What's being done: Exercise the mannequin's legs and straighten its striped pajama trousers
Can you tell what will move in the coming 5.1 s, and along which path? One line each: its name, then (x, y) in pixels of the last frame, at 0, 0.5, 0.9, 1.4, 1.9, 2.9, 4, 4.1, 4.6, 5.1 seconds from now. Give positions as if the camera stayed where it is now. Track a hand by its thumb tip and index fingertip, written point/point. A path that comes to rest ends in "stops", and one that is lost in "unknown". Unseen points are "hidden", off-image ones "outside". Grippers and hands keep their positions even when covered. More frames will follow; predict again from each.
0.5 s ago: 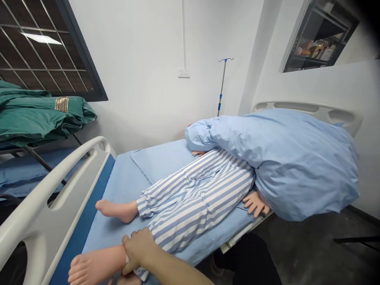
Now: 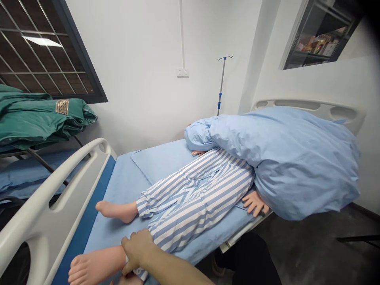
mannequin leg in striped pajama trousers: (190, 222) (185, 170) (178, 155) (185, 201) (189, 217) (194, 212) stops
right hand: (120, 272)/(125, 245) (105, 172)/(108, 155) (136, 90)/(130, 111) unknown

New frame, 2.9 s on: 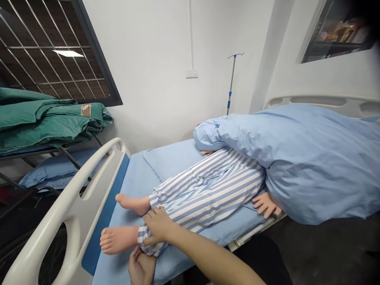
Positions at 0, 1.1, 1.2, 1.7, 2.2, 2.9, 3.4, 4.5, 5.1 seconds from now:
mannequin leg in striped pajama trousers: (184, 181) (184, 181) (184, 181) (184, 181) (184, 181) (182, 170) (182, 173) (195, 153) (185, 168)
left hand: (141, 245)/(143, 236) (159, 198)/(156, 189) (158, 198)/(156, 189) (152, 202)/(150, 193) (161, 198)/(159, 184) (152, 182)/(154, 176) (155, 188)/(156, 182) (184, 180)/(177, 174) (161, 187)/(160, 179)
right hand: (143, 245)/(146, 220) (179, 207)/(183, 205) (179, 207)/(183, 205) (179, 206)/(183, 205) (181, 201)/(182, 201) (185, 197)/(183, 186) (197, 177)/(198, 175) (203, 162)/(203, 152) (197, 168)/(196, 165)

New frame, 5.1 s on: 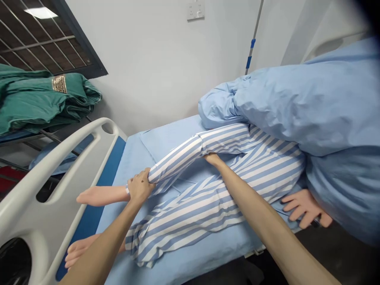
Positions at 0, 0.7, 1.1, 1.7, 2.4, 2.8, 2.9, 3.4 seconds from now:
mannequin leg in striped pajama trousers: (185, 155) (184, 161) (194, 143) (201, 136) (183, 160) (183, 163) (182, 161) (191, 143)
left hand: (152, 182)/(152, 172) (149, 187)/(151, 177) (168, 179)/(165, 168) (179, 175)/(173, 165) (147, 185)/(148, 173) (145, 184)/(148, 175) (148, 185)/(149, 176) (168, 178)/(164, 170)
right hand: (202, 155)/(201, 150) (205, 159)/(202, 153) (206, 145)/(202, 141) (209, 142)/(208, 137) (204, 160)/(203, 156) (204, 164)/(203, 158) (203, 161)/(203, 155) (207, 151)/(210, 143)

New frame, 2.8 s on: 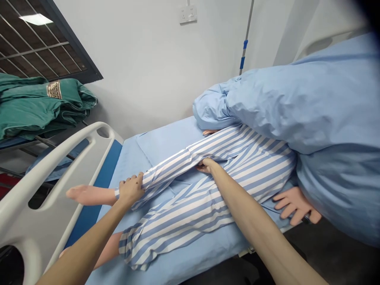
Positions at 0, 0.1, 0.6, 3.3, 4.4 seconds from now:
mannequin leg in striped pajama trousers: (177, 165) (176, 163) (184, 145) (173, 174) (173, 174)
left hand: (139, 188)/(142, 178) (142, 188)/(143, 179) (162, 180)/(158, 173) (139, 222)/(142, 213) (137, 242)/(142, 226)
right hand: (198, 165)/(197, 160) (197, 163)/(197, 157) (199, 153)/(201, 145) (200, 177)/(197, 172) outside/(243, 259)

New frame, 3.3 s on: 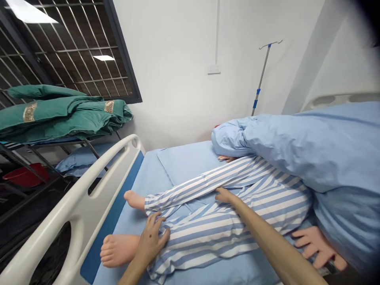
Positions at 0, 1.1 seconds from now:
left hand: (164, 227)/(166, 219) (159, 248)/(163, 233)
right hand: (217, 197)/(213, 192) outside

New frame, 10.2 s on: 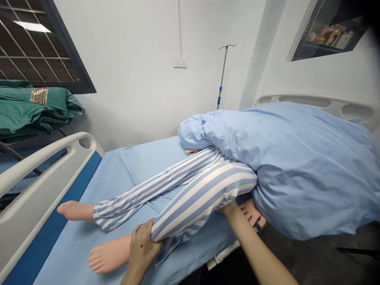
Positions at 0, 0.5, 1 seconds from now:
mannequin leg in striped pajama trousers: (199, 199) (184, 210) (174, 224)
left hand: (155, 237)/(158, 223) (118, 255)/(127, 238) (98, 274)/(114, 247)

